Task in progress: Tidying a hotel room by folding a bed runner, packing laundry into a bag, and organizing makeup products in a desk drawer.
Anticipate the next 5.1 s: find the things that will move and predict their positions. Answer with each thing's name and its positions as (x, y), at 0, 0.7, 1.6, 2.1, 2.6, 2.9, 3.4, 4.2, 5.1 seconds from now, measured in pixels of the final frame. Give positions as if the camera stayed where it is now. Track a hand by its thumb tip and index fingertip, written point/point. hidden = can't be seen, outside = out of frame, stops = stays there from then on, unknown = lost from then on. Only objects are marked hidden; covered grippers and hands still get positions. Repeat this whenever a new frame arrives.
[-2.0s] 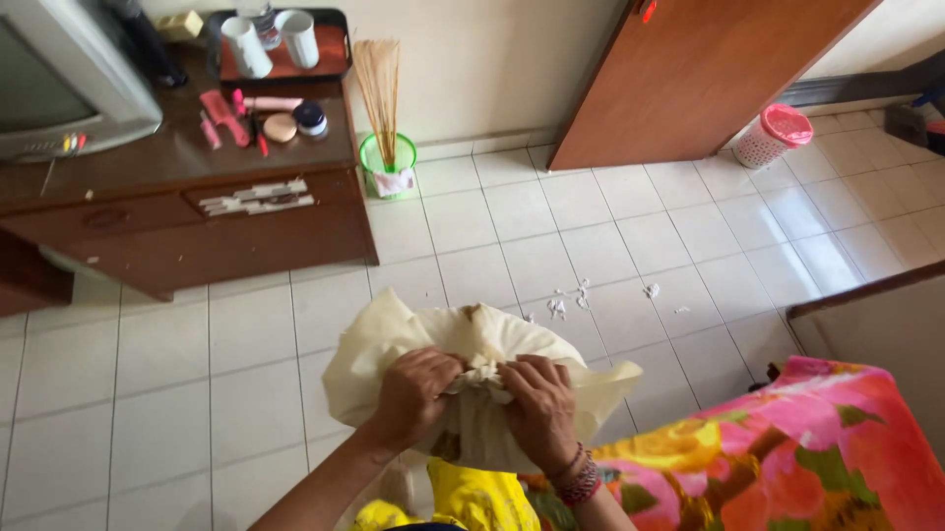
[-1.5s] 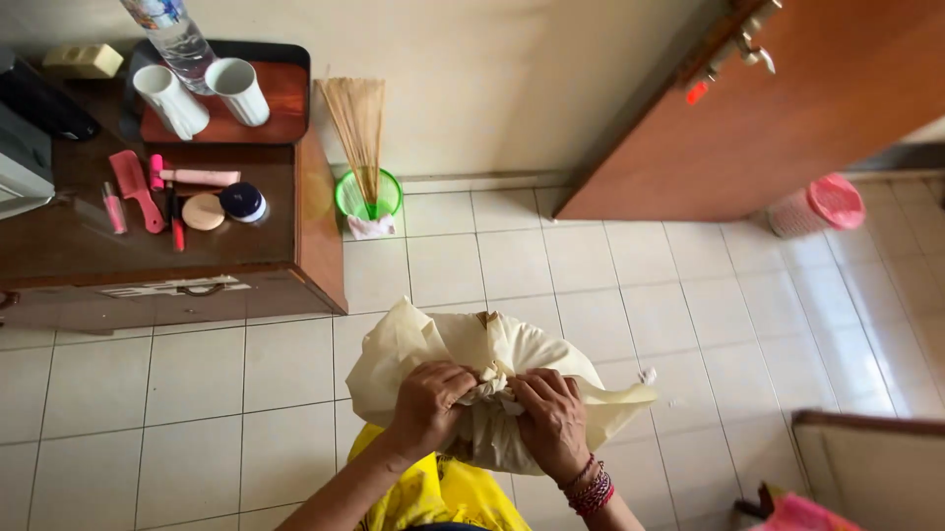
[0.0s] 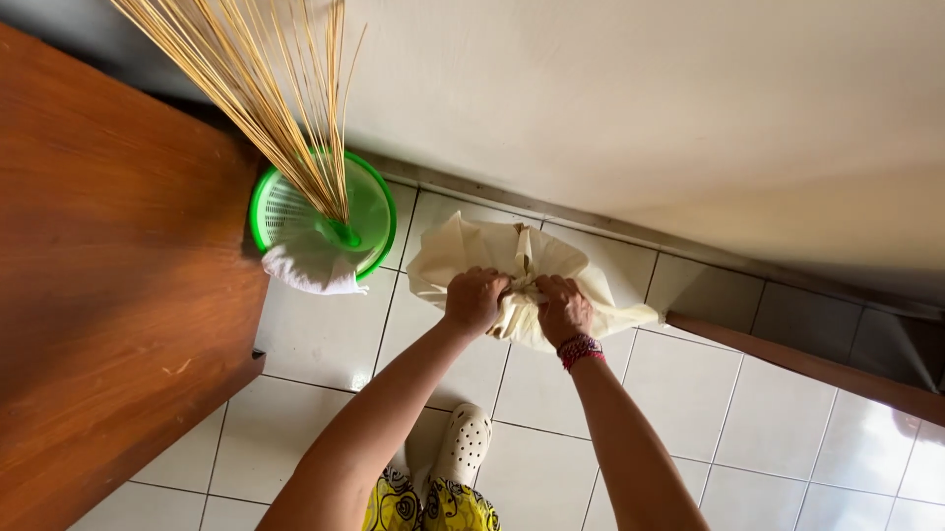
cream cloth laundry bag: (517, 280) (496, 256) (492, 271) stops
left hand: (501, 290)/(507, 285) (477, 291)/(488, 282) (463, 398)/(439, 345) outside unknown
right hand: (541, 289)/(538, 284) (496, 311)/(511, 268) (513, 357)/(526, 321) (500, 487)/(488, 470) outside unknown

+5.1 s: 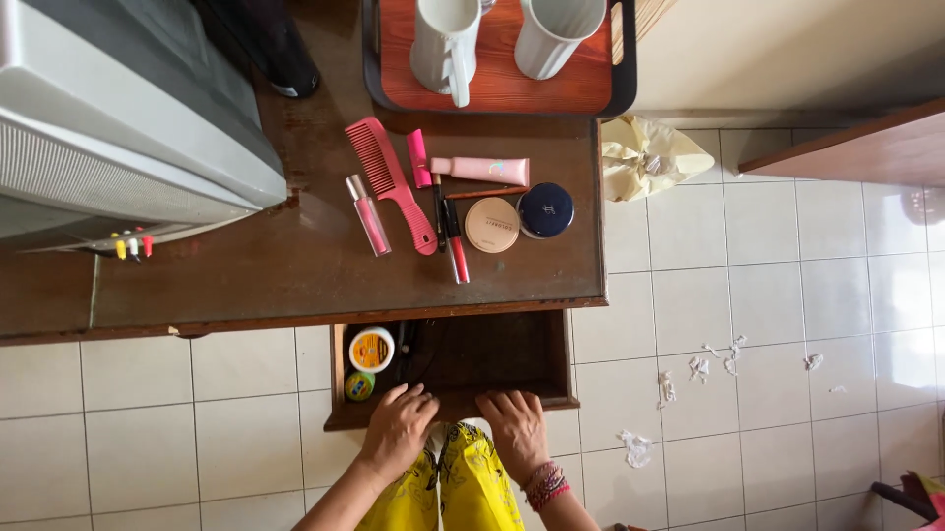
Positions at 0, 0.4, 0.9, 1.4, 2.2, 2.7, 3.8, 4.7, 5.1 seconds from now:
round jar with navy lid: (545, 209) (545, 209) (545, 209) (548, 263) (482, 339) (449, 376) hidden hidden (431, 372)
round beige powder compact: (492, 224) (492, 224) (492, 224) (492, 224) (492, 224) (492, 224) (490, 370) (472, 367) (472, 367)
left hand: (427, 408)/(432, 396) (436, 442)/(438, 362) (434, 433)/(450, 379) (493, 357)/(497, 312) (425, 360)/(442, 332) (438, 360)/(450, 339) (477, 388)/(484, 350) (476, 292)/(477, 268) (478, 236)/(472, 206)
right hand: (494, 414)/(481, 395) (486, 422)/(487, 392) (545, 252)/(566, 188) (536, 288)/(569, 227) (463, 374)/(451, 324) (456, 384)/(455, 355) (499, 363)/(498, 347) (500, 236)/(501, 223) (498, 189)/(490, 157)

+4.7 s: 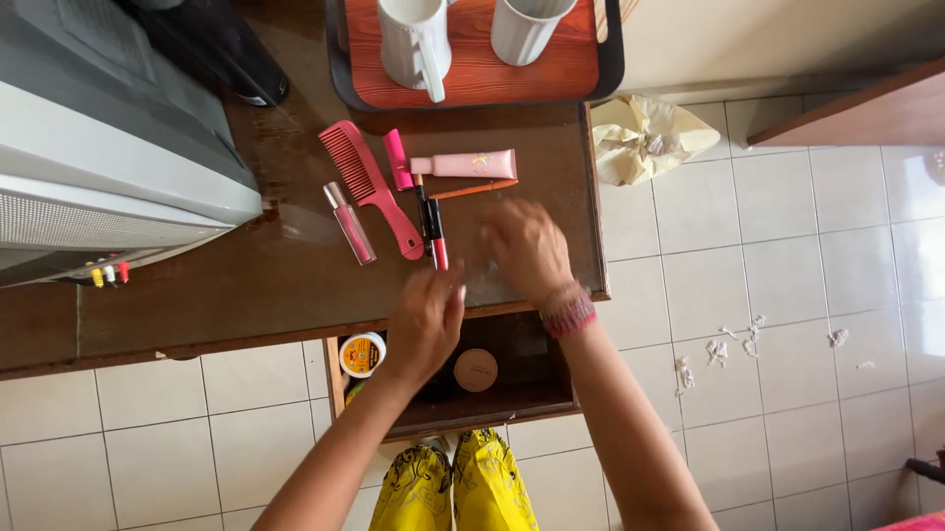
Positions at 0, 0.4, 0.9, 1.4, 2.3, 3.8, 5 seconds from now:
pale pink cosmetic tube: (465, 164) (463, 158) (527, 345) hidden hidden (535, 333) (535, 333)
red lip gloss with black cap: (436, 235) (436, 235) (436, 235) (436, 235) (464, 251) (504, 338) hidden
thin orange cosmetic pencil: (472, 189) (472, 189) (472, 189) (472, 189) (472, 189) (461, 177) (488, 241)
black makeup pencil with gold cap: (422, 214) (422, 214) (422, 214) (422, 214) (422, 214) (423, 210) (469, 252)
left hand: (464, 292)/(462, 266) (463, 231)/(453, 200) (517, 367)/(522, 336) (498, 347)/(503, 330) (438, 297)/(443, 281) (417, 246)/(420, 225) (478, 268)/(458, 242)
right hand: (487, 230)/(487, 216) (481, 180)/(469, 146) (530, 355)/(546, 352) (518, 347)/(521, 317) (468, 281)/(474, 259) (472, 190)/(476, 189) (493, 261)/(497, 254)

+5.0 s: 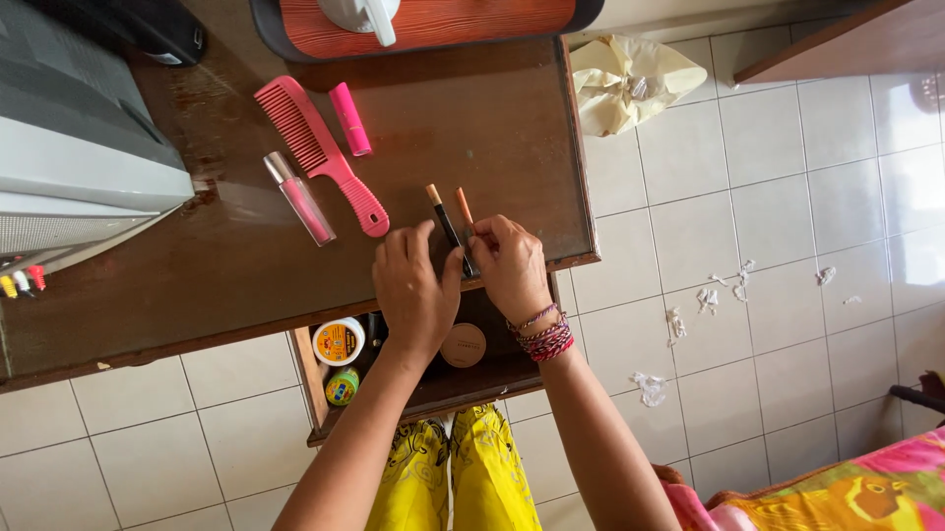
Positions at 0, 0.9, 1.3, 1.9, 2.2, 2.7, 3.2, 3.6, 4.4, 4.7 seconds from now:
thin orange cosmetic pencil: (467, 215) (519, 340) hidden hidden hidden hidden hidden hidden hidden hidden
black makeup pencil with gold cap: (447, 229) (508, 340) hidden hidden hidden hidden hidden hidden hidden hidden
pink comb: (320, 153) (320, 153) (320, 153) (320, 153) (318, 162) (351, 197) (526, 366) (491, 319) (487, 325) (482, 346)
left hand: (457, 249)/(431, 221) (519, 351)/(514, 332) (479, 322)/(471, 304) (456, 345)/(449, 339) (338, 276)/(325, 262) (349, 261)/(317, 229) (487, 369)/(482, 355) (472, 360)/(465, 332) (472, 343)/(476, 313) (395, 284)/(386, 265)
right hand: (474, 238)/(478, 230) (526, 343)/(526, 334) (504, 318)/(502, 317) (439, 285)/(449, 286) (344, 221)/(363, 195) (381, 257)/(392, 237) (543, 398)/(547, 385) (496, 330)/(502, 325) (500, 334)/(503, 331) (411, 261)/(420, 255)

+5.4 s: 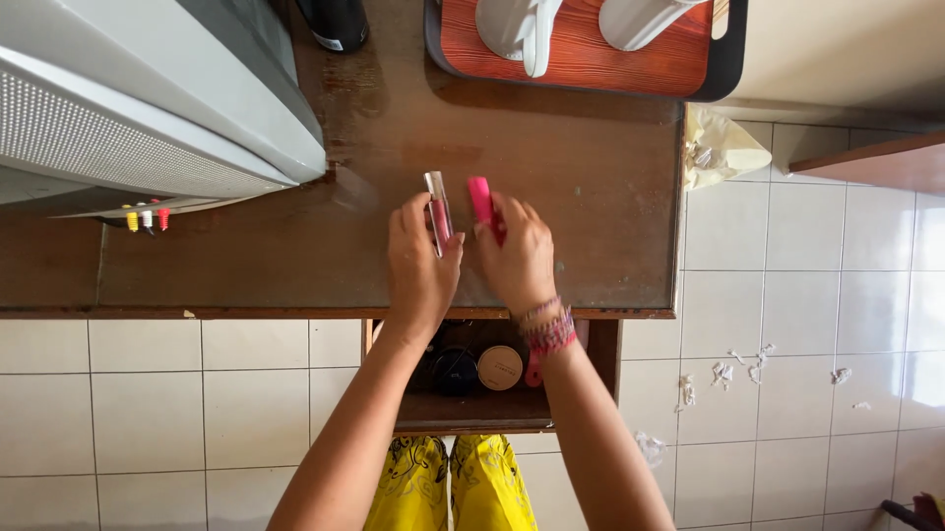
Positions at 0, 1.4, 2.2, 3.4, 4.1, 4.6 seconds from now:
wooden desk drawer: (490, 378) (490, 378) (490, 378) (492, 378) (501, 328) (510, 320)
hot pink lipstick tube: (483, 205) (529, 339) (529, 339) (529, 339) hidden hidden
pink lip gloss with silver cap: (439, 212) (520, 262) (549, 339) (531, 340) hidden hidden
left hand: (460, 238)/(430, 196) (519, 283)/(506, 238) (519, 348)/(522, 322) (441, 426)/(477, 369) (462, 336)/(484, 264) (440, 298)/(486, 267)
right hand: (487, 222)/(495, 196) (555, 288)/(559, 281) (545, 344)/(552, 339) (536, 426)/(524, 366) (541, 340)/(540, 265) (550, 307)/(542, 267)

